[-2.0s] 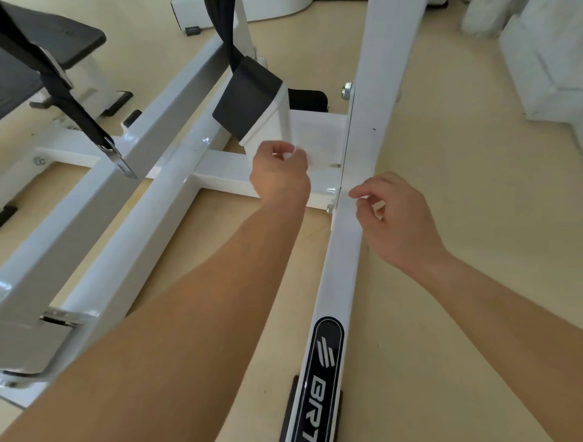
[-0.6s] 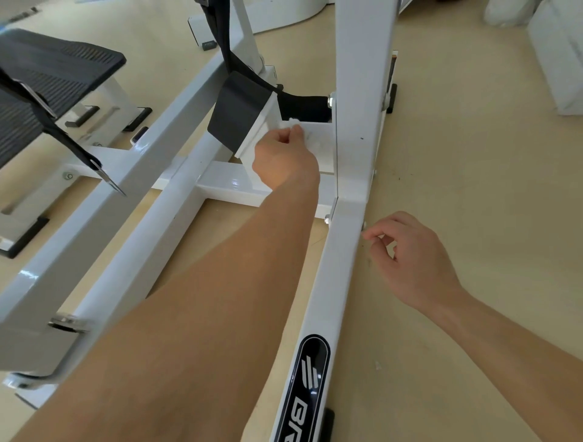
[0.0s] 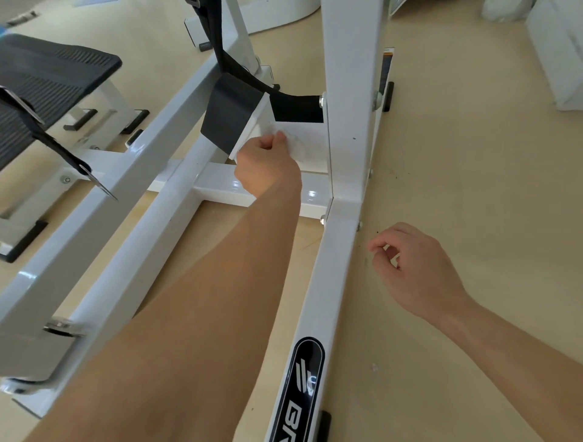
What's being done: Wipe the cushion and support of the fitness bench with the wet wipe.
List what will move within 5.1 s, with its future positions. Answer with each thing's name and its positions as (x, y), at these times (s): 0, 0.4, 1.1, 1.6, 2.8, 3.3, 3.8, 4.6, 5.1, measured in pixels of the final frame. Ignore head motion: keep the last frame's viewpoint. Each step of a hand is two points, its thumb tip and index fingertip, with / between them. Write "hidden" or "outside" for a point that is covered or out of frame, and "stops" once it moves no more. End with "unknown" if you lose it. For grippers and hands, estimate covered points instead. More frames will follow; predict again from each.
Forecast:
white wet wipe: (291, 143) (324, 169) (296, 164) (327, 197) (329, 147) outside outside (304, 11) (324, 185)
left hand: (276, 131)/(280, 137) (316, 155)/(321, 154) (279, 155)/(286, 155) (314, 186)/(317, 186) (312, 143)/(315, 141) (184, 11)/(196, 14) (188, 9)/(214, 12) (234, 140)/(252, 142) (255, 222)/(269, 222)
right hand: (377, 252)/(366, 255) (378, 262)/(367, 264) (379, 262)/(368, 265) (375, 246)/(355, 228) (330, 102)/(299, 122) outside outside (347, 105)/(307, 32) (368, 212)/(330, 198)

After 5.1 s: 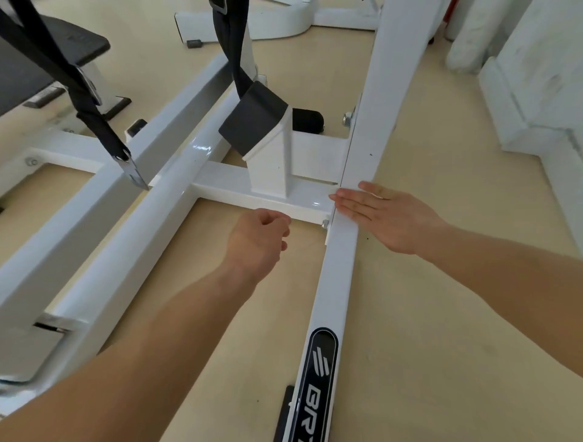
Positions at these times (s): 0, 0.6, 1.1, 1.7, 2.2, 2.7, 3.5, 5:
white wet wipe: (333, 192) outside outside (332, 143) (438, 150) (472, 103) hidden (396, 138)
left hand: (279, 221)/(291, 221) (313, 167)/(329, 166) (301, 121)/(318, 125) (313, 190)/(321, 192) (421, 133)/(420, 132) (435, 103)/(447, 90) outside (322, 147)/(329, 148)
right hand: (371, 219)/(337, 204) (429, 41)/outside outside (373, 175)/(344, 151) (427, 152)/(430, 130) (474, 111)/(472, 80) outside (378, 135)/(393, 106)

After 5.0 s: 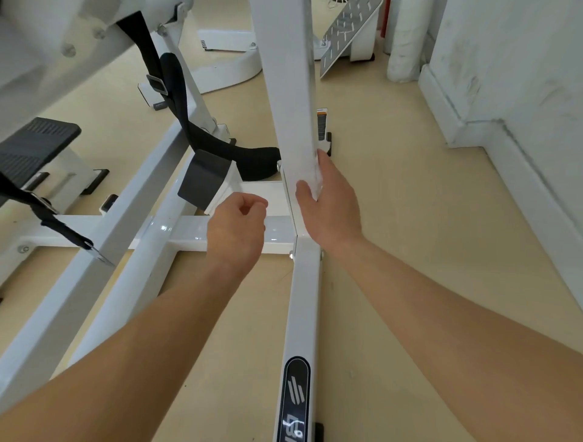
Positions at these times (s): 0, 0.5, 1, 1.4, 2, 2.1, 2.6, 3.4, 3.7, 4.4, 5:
white wet wipe: (319, 178) (325, 182) (324, 195) (324, 204) (220, 276) (216, 280) (204, 249) (191, 212) (200, 216) (198, 248) (201, 246)
left hand: (255, 201)/(264, 199) (275, 208)/(280, 202) (262, 228)/(268, 224) (256, 237)/(261, 233) (209, 271)/(206, 270) (204, 272)/(201, 268) (188, 232)/(193, 228) (197, 233)/(198, 216) (200, 239)/(203, 221) (188, 242)/(188, 235) (189, 240)/(193, 240)
right hand: (301, 181)/(312, 152) (312, 199)/(319, 177) (293, 205)/(311, 175) (317, 219)/(316, 205) (230, 282)/(223, 262) (248, 291)/(245, 270) (240, 298)/(257, 285) (241, 292)/(260, 292) (241, 293)/(259, 291) (243, 292)/(263, 295) (243, 292)/(264, 295)

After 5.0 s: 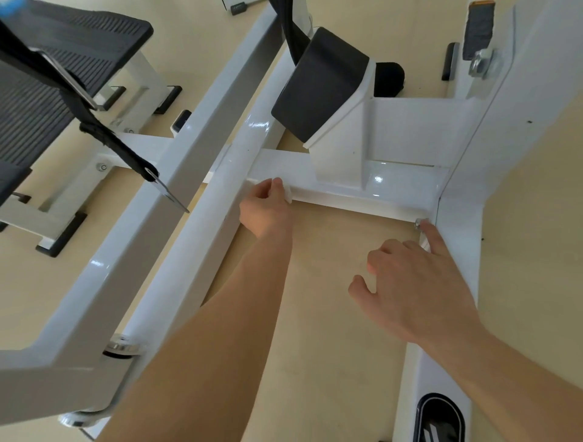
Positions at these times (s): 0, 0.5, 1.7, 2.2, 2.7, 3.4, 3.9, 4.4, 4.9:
white wet wipe: (286, 191) (305, 197) (366, 215) (320, 242) (275, 360) outside (19, 354) outside outside
left hand: (274, 182)/(277, 182) (292, 194)/(296, 191) (359, 206)/(357, 207) (319, 230)/(313, 230) (276, 343)/(271, 338) outside outside outside outside
right hand: (355, 273)/(371, 275) (356, 273)/(370, 276) (376, 273)/(388, 285) (371, 271)/(384, 287) (287, 363)/(282, 322) outside (39, 376)/(22, 346) outside outside

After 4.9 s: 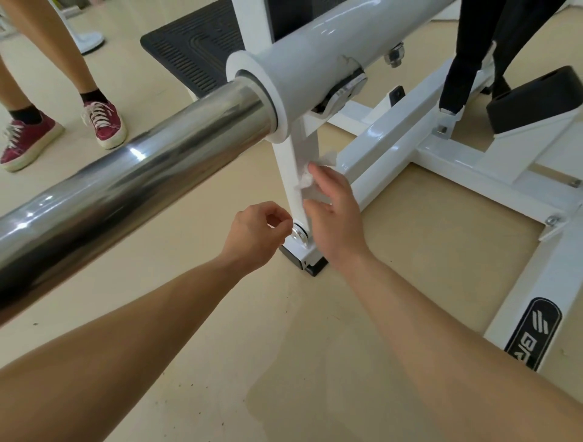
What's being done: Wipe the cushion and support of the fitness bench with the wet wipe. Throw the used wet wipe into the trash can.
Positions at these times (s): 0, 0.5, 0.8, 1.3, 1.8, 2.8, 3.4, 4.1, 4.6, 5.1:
white wet wipe: (320, 170) (321, 147) (325, 165) (313, 234) (314, 222) (316, 196) (453, 226) outside hidden hidden
left hand: (286, 223)/(292, 226) (264, 226)/(270, 230) (268, 231)/(272, 233) (270, 240)/(273, 243) (274, 243)/(276, 246) (279, 240)/(283, 242) (370, 228)/(374, 231) (573, 234)/(547, 209) unknown
right hand: (310, 198)/(308, 163) (265, 198)/(309, 150) (266, 213)/(309, 165) (292, 246)/(308, 222) (293, 246)/(316, 216) (316, 199)/(313, 194) (452, 228)/(447, 231) outside unknown

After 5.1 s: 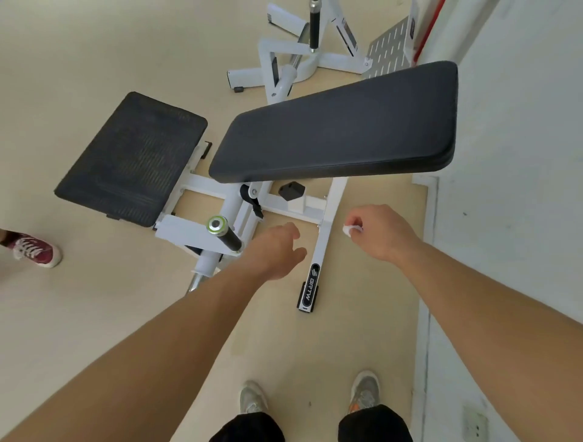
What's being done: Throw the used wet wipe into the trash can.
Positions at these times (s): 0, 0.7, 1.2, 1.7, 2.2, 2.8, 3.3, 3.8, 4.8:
white wet wipe: (351, 230) outside outside outside outside outside outside outside outside
left hand: (303, 246)/(296, 233) outside outside outside outside outside outside outside outside
right hand: (355, 227)/(348, 229) outside outside outside outside outside outside outside outside

